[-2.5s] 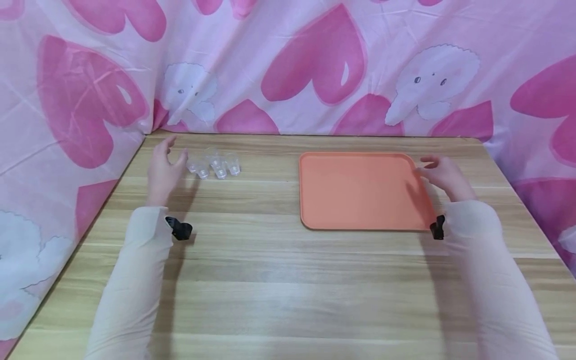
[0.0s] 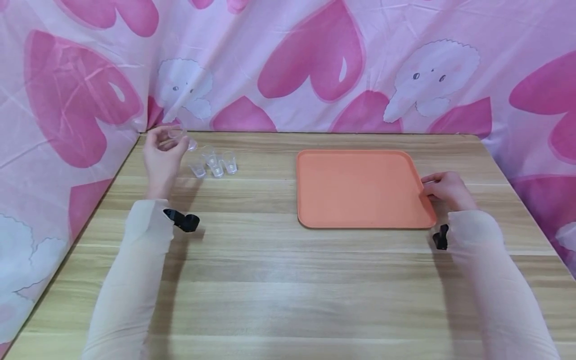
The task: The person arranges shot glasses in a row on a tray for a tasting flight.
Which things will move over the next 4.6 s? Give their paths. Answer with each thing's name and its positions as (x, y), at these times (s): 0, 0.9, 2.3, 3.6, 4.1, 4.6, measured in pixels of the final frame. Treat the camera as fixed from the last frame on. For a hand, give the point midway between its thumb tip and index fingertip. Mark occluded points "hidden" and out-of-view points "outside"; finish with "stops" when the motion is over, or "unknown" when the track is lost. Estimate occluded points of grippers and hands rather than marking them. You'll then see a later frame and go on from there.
orange plastic tray: (363, 189) (331, 185) (319, 182) stops
clear shot glass: (184, 140) (294, 154) (347, 178) stops
left hand: (180, 131) (296, 149) (354, 173) (238, 134) (189, 139) (188, 156)
right hand: (423, 187) (393, 182) (379, 179) stops

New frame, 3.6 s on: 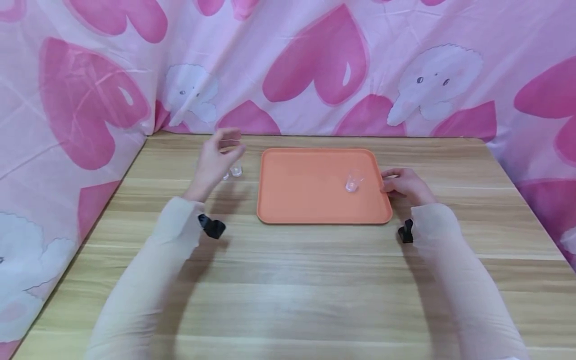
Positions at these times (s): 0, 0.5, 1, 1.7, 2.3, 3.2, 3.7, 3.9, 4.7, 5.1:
clear shot glass: (203, 169) (203, 169) (203, 169) (201, 169) (193, 164) (249, 142) (306, 163) (319, 169) (338, 179) (339, 180)
left hand: (243, 137) (196, 142) (194, 158) (198, 162) (189, 154) (251, 134) (312, 160) (324, 167) (342, 175) (344, 175)

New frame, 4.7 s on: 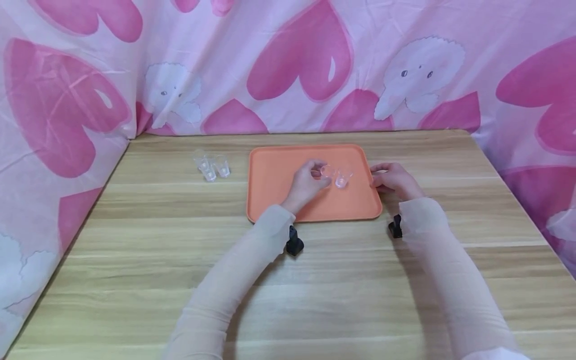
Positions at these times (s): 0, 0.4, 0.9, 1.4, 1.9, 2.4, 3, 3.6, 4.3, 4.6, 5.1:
clear shot glass: (209, 172) (209, 172) (209, 172) (209, 172) (209, 172) (209, 172) (206, 172) (207, 173) (197, 167) (206, 156) (265, 160)
left hand: (331, 172) (332, 172) (325, 170) (279, 151) (213, 143) (194, 160) (204, 165) (204, 166) (194, 158) (205, 145) (267, 152)

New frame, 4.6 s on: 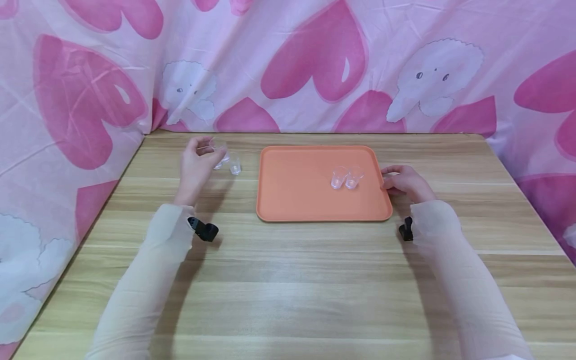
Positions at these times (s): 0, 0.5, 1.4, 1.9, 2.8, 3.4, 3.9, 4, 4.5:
clear shot glass: (219, 153) (277, 158) (322, 177) stops
left hand: (219, 142) (279, 150) (327, 170) (326, 171) (252, 149) (224, 157) (229, 158) stops

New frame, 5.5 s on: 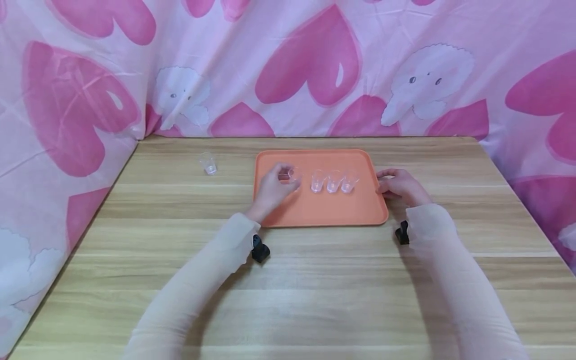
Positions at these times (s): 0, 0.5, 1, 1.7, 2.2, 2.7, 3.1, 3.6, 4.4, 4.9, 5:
clear shot glass: (210, 164) (210, 164) (210, 164) (210, 164) (210, 164) (210, 167) (211, 168) (214, 164) (252, 163) (275, 177) (279, 180)
left hand: (298, 175) (306, 177) (289, 173) (196, 151) (200, 160) (207, 159) (209, 160) (214, 155) (255, 156) (280, 170) (283, 173)

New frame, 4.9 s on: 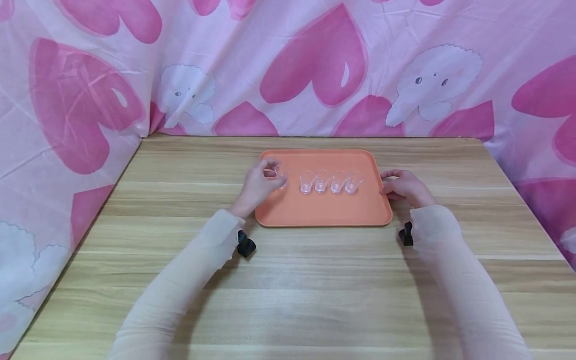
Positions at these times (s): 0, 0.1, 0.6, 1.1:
clear shot glass: (280, 177) (284, 180) (291, 183) (291, 183)
left hand: (284, 171) (287, 173) (295, 178) (295, 177)

